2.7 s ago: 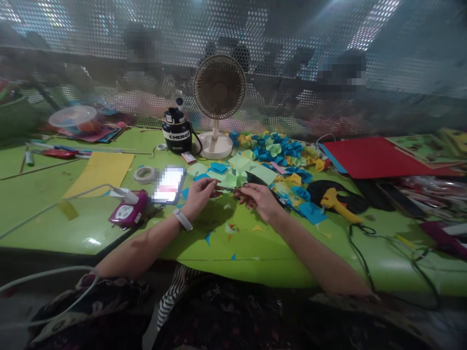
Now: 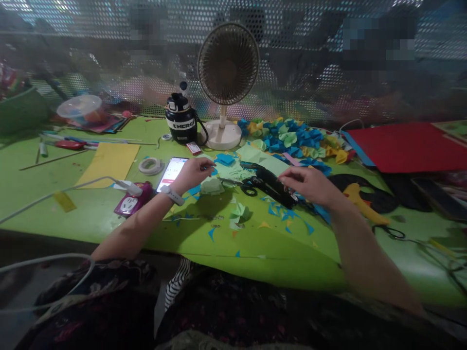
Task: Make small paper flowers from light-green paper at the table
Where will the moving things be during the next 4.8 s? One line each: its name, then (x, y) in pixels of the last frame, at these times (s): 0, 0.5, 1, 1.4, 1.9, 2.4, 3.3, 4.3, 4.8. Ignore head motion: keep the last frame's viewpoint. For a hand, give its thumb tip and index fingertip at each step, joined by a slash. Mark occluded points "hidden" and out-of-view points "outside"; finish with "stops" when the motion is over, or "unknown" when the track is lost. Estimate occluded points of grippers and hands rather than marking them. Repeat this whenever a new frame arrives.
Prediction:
black-handled scissors: (242, 185) (240, 181) (244, 176) (242, 187) (245, 179) (257, 178) (277, 172) (286, 169) (270, 174)
small light-green paper sheet: (249, 154) (249, 154) (249, 154) (249, 154) (249, 154) (249, 154) (251, 145) (256, 167) (244, 176)
right hand: (278, 180)/(279, 183) (250, 195)/(248, 194) (253, 178)/(252, 178) (246, 199)/(246, 200) (251, 195)/(252, 176) (250, 191)/(255, 178) (273, 166)/(276, 165) (268, 173)/(282, 168) (257, 182)/(270, 174)

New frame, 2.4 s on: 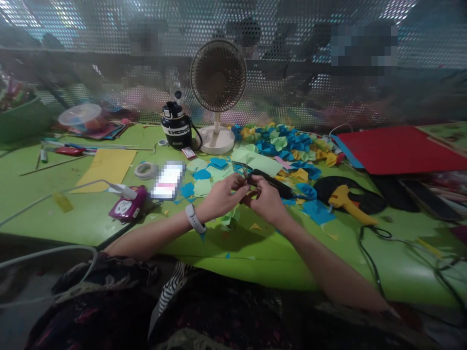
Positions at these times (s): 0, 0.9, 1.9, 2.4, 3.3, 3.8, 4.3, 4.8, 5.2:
black-handled scissors: (247, 181) (265, 174) (271, 173) (257, 177) (232, 187) stops
small light-green paper sheet: (243, 156) (243, 150) (244, 170) (233, 179) (212, 170) (212, 170) (211, 170) (212, 171) (213, 174)
left hand: (250, 188)/(245, 188) (240, 155)/(237, 155) (242, 178)/(237, 165) (245, 185)/(238, 179) (227, 174)/(221, 169) (227, 174)/(221, 170) (226, 174)/(220, 170) (229, 176)/(223, 171) (228, 176)/(223, 174)
right hand: (240, 194)/(246, 181) (260, 169)/(265, 169) (256, 176)/(270, 171) (245, 184)/(259, 177) (231, 200)/(241, 197) (229, 200)/(241, 198) (230, 199)/(243, 200) (231, 198)/(242, 199) (233, 196)/(246, 197)

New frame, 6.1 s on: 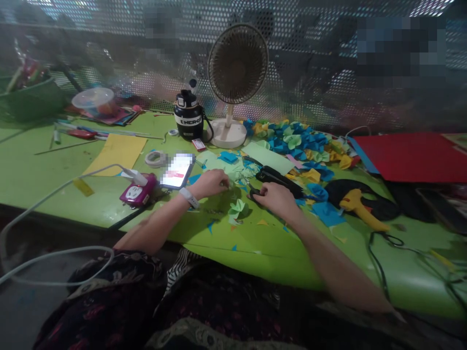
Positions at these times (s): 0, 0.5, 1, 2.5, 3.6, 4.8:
thin light-green paper strip: hidden (236, 178) (248, 186) (251, 181) (236, 168) (214, 141)
left hand: (225, 187)/(227, 188) (232, 182)/(232, 183) (244, 189)/(246, 189) (244, 182)/(242, 184) (234, 166)/(232, 168) (213, 141)/(213, 142)
right hand: (251, 196)/(261, 198) (253, 189)/(257, 188) (250, 186)/(248, 189) (261, 178)/(259, 183) (352, 160)/(351, 161) (324, 169)/(323, 170)

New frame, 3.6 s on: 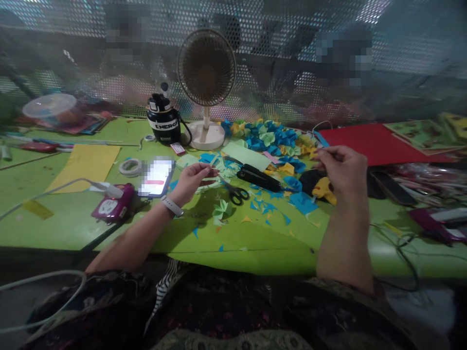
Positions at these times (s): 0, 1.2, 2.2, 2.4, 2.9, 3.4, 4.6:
thin light-green paper strip: (215, 169) (190, 145) (213, 163) (221, 170) (226, 178) (230, 180) (230, 184)
thin blue quilling tool: hidden hidden hidden (301, 169) (234, 180) (238, 183) (237, 186)
left hand: (212, 167)/(211, 169) (188, 145)/(189, 146) (213, 164)/(212, 166) (219, 169)/(219, 171) (223, 177)/(224, 179) (228, 184)/(228, 182) (229, 185)/(228, 185)
right hand: (316, 152)/(315, 153) (294, 162)/(294, 163) (315, 182)/(317, 183) (302, 176)/(295, 170) (230, 181)/(236, 193) (234, 182)/(241, 198) (233, 185)/(236, 200)

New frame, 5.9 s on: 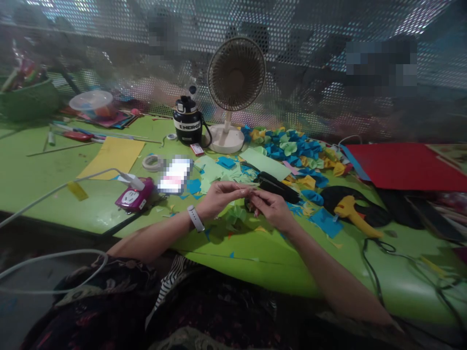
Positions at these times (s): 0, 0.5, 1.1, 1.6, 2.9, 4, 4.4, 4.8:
thin light-green paper strip: (250, 190) (249, 187) (248, 188) (248, 189) (238, 170) (248, 194) stops
left hand: (248, 192)/(248, 190) (247, 191)/(245, 190) (248, 191)/(246, 190) (248, 190)/(244, 192) (236, 173)/(231, 177) (247, 190)/(242, 198) (248, 191)/(242, 199) (245, 185)/(247, 195)
right hand: (249, 196)/(243, 199) (250, 195)/(248, 197) (248, 198)/(247, 197) (248, 198)/(249, 195) (244, 201)/(246, 204) (244, 205)/(244, 207) (251, 201)/(242, 208) (250, 198)/(246, 204)

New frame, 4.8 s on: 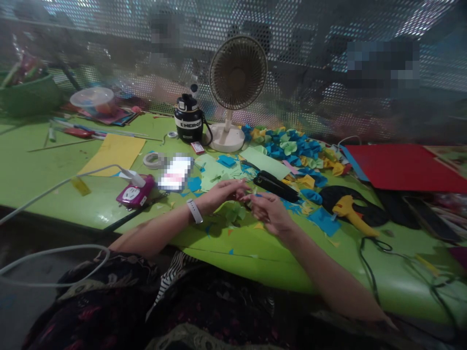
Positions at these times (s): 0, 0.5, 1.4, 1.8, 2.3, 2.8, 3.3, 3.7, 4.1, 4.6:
left hand: (245, 183)/(247, 192) (251, 194)/(251, 198) (247, 190)/(246, 190) stops
right hand: (250, 196)/(246, 201) (254, 188)/(249, 188) (252, 193)/(246, 199) (250, 194)/(244, 200) (248, 194)/(242, 199) (246, 198)/(240, 196) (249, 195)/(242, 194) stops

